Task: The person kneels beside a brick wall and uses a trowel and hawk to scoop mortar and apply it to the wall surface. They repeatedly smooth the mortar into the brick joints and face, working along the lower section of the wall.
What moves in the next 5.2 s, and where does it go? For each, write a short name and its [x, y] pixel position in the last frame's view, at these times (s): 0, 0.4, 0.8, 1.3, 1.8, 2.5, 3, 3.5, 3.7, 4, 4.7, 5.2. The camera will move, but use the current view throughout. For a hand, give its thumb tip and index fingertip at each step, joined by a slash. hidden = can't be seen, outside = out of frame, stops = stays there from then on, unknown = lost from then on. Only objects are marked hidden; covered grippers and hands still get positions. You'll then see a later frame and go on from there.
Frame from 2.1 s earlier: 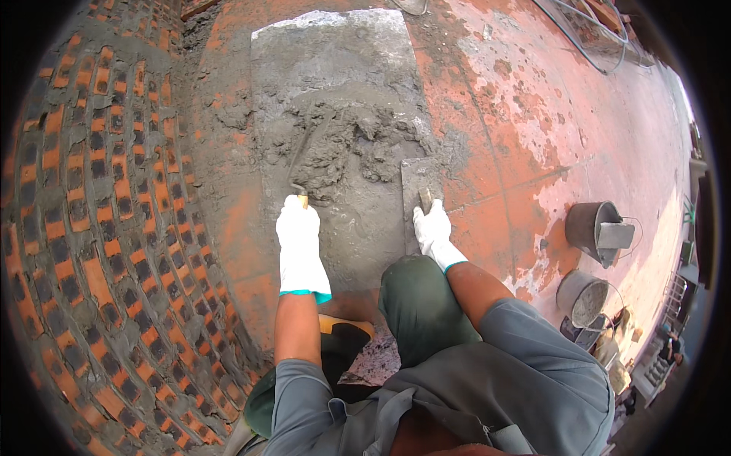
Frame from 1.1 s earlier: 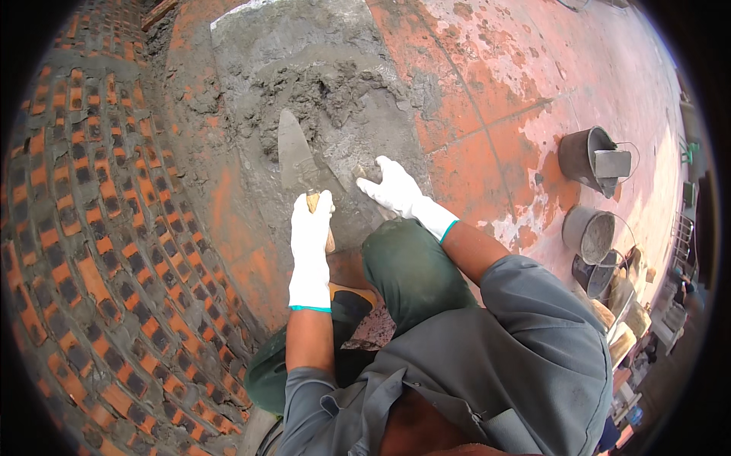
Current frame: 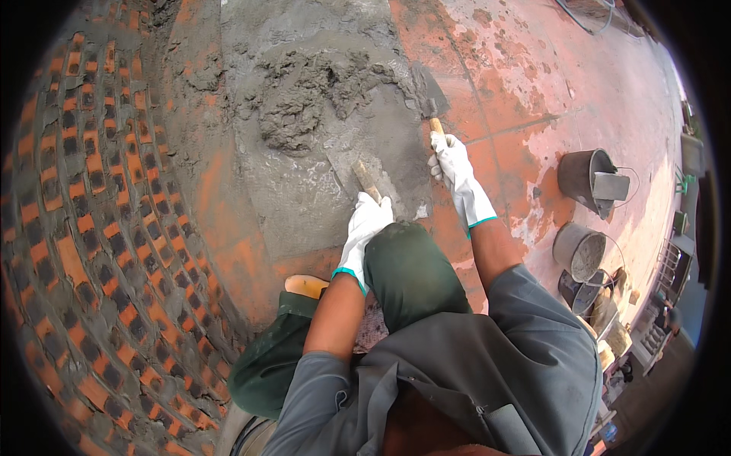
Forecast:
pointed steel trowel with wooden handle: [429, 103] [440, 117] [374, 97] [368, 68] [403, 70] [302, 44] [316, 78] [254, 170] [269, 178] [284, 126] [240, 170] [284, 124]
left hand: [386, 198]/[364, 200] [388, 199]/[367, 202] [389, 198]/[368, 200] [389, 197]/[369, 199] [388, 197]/[369, 200] [389, 196]/[368, 198] [354, 167]/[354, 175] [287, 186]/[286, 194] [297, 193]/[294, 198] [311, 142]/[309, 148] [272, 190]/[265, 197] [309, 156]/[303, 159]
right hand: [432, 132]/[433, 146] [432, 143]/[425, 156] [384, 126]/[393, 136] [373, 102]/[380, 103] [409, 130]/[418, 129] [336, 110]/[348, 100] [342, 132]/[356, 141] [354, 175]/[376, 153] [358, 187]/[371, 167] [362, 184]/[373, 165] stops

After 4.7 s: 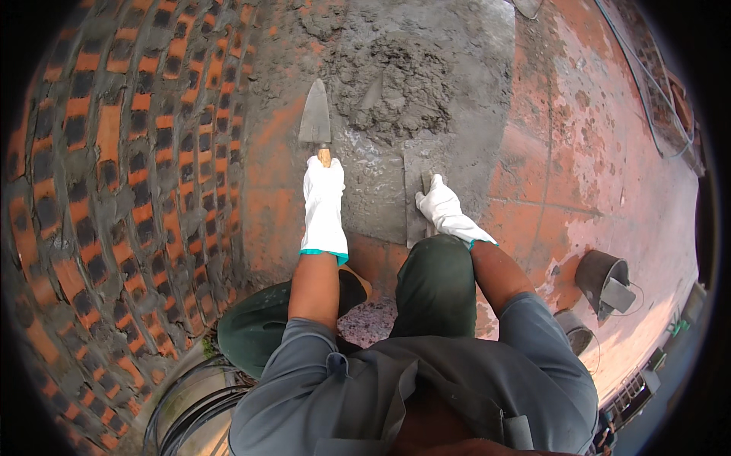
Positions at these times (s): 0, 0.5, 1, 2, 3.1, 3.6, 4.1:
pointed steel trowel with wooden handle: [316, 125] [379, 106] [372, 95] hidden hidden hidden hidden
rectangular gray mortar hawk: [427, 192] [430, 195] [430, 197] [453, 185] hidden hidden hidden
left hand: [338, 158]/[327, 161] [389, 145]/[382, 145] [380, 147]/[369, 149] outside unknown
right hand: [417, 194]/[433, 182] [421, 196]/[436, 185] [422, 197]/[437, 186] [490, 256]/[417, 236] unknown

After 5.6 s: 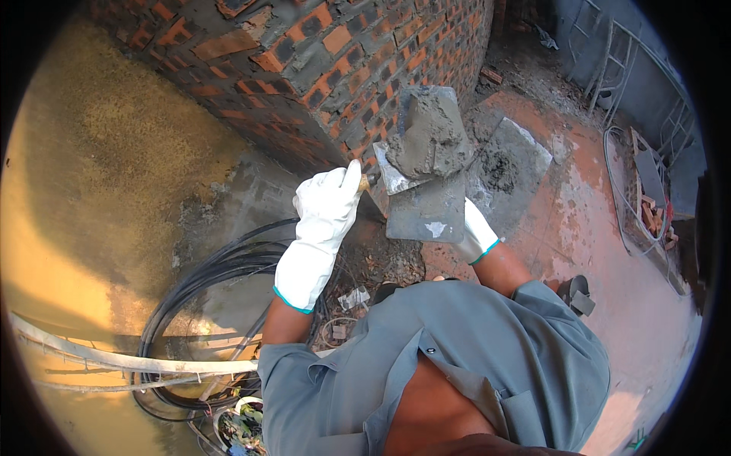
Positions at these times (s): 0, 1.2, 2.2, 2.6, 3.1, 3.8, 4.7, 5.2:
pointed steel trowel with wooden handle: [396, 168] outside [185, 85] [360, 171] [348, 106] hidden [277, 112] [397, 150]
rectangular gray mortar hawk: [429, 165] [425, 160] [420, 157] [405, 150] [385, 141] [393, 136] [409, 150] [426, 160]
left hand: [352, 194]/[356, 166] [149, 19]/[189, 24] [203, 127]/[208, 125] [311, 194]/[312, 166] [304, 142]/[304, 108] [103, 4]/outside [269, 163]/[272, 159] [390, 185]/[396, 183]
right hand: [446, 192]/[433, 186] [421, 168]/[409, 161] [439, 183]/[420, 176] [420, 167]/[402, 158] [413, 172]/[393, 159] [400, 155]/[385, 149] [413, 149]/[399, 144] [438, 151]/[438, 161]

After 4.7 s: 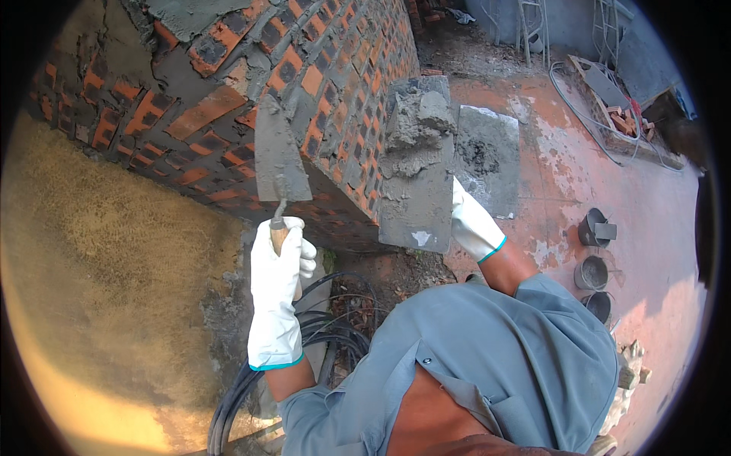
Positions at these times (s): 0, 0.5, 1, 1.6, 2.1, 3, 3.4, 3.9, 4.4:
pointed steel trowel with wooden handle: [281, 171] [413, 167] [405, 150] [391, 137] [388, 151] [99, 15] hidden [60, 69] hidden
rectangular gray mortar hawk: [417, 165] [433, 169] [451, 165] [428, 175] [424, 175] [394, 179] [410, 164] [415, 158] [418, 160]
left hand: [293, 227]/[293, 222] [423, 202]/[424, 200] [424, 206]/[405, 193] [409, 197]/[391, 185] [371, 213]/[355, 195] [99, 94]/[78, 80] unknown
right hand: [422, 162]/[405, 163] [441, 156]/[443, 166] [463, 167]/[446, 173] [440, 167]/[421, 170] [444, 180]/[423, 181] [394, 198]/[376, 190] [414, 179]/[397, 172] [414, 168]/[397, 162] [424, 169]/[406, 162]

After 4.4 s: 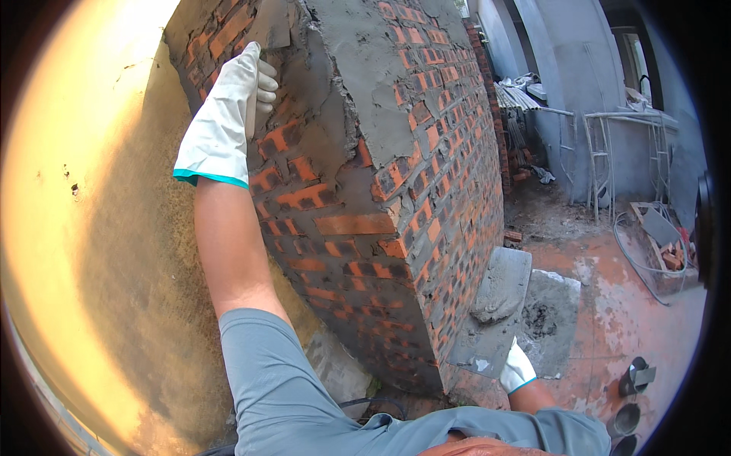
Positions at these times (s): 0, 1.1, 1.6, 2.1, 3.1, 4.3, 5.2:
pointed steel trowel with wooden handle: [270, 32] [480, 281] outside [241, 16] [240, 43] [528, 303] [538, 315]
rectangular gray mortar hawk: [493, 311] [502, 242] [517, 257] [533, 269] [525, 292] [532, 326] [566, 327]
left hand: [248, 50]/[267, 75] [434, 299]/[435, 297] [287, 49]/[278, 39] [226, 29]/[244, 47] [224, 60]/[242, 82] [512, 300]/[509, 319] [536, 320]/[526, 319]
right hand: [497, 318]/[484, 312] [517, 239]/[494, 247] [530, 242]/[509, 248] [553, 266]/[537, 263] [544, 289]/[530, 287] [548, 324]/[534, 328] [577, 318]/[567, 325]

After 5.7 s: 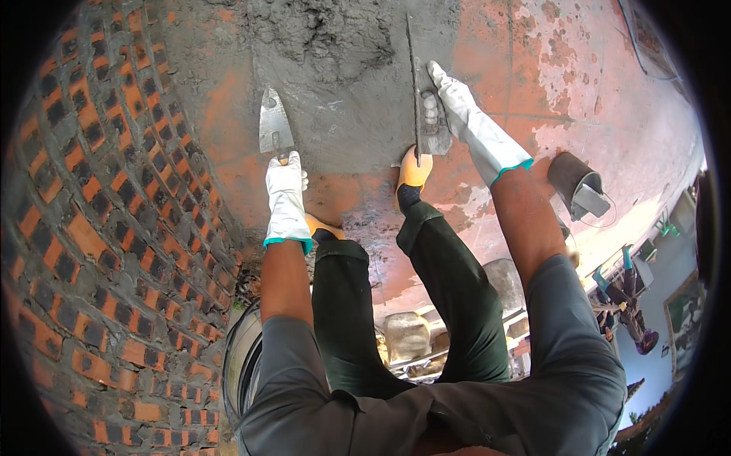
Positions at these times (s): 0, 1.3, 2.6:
pointed steel trowel with wooden handle: [275, 131] [537, 451] outside
rectangular gray mortar hawk: [418, 97] [507, 176] outside
left hand: [296, 151]/[292, 159] outside/[442, 448] outside/[289, 452]
right hand: [431, 64]/[424, 88] [540, 216]/[491, 211] outside

